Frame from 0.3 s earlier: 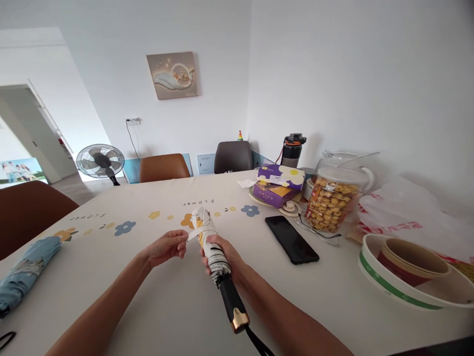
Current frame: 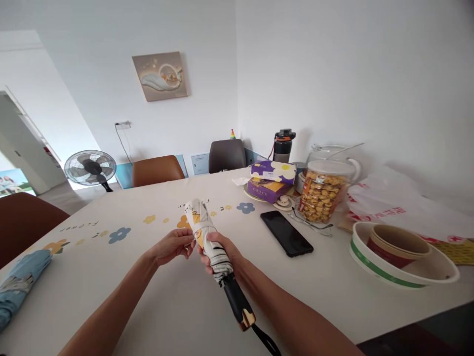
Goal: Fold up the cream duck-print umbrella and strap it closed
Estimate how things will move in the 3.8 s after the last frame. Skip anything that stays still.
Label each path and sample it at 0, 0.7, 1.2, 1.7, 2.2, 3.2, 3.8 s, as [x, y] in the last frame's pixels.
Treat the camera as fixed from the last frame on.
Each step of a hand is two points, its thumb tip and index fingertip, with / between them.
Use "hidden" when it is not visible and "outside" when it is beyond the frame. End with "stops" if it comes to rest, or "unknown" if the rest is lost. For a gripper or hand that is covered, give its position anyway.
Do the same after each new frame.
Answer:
cream duck-print folding umbrella: [216, 254] [208, 261] [208, 258] [193, 264] [195, 266] [187, 262] [192, 262]
left hand: [195, 237]/[196, 242] [199, 242]/[197, 246] [211, 232]/[218, 227] [202, 242]/[206, 240] [204, 244]/[208, 241] [201, 241]/[203, 241] [205, 247]/[209, 245]
right hand: [207, 235]/[202, 243] [198, 246]/[197, 254] [200, 243]/[211, 231] [214, 219]/[217, 235] [214, 229]/[213, 233] [204, 241]/[207, 243] [209, 246]/[204, 237]

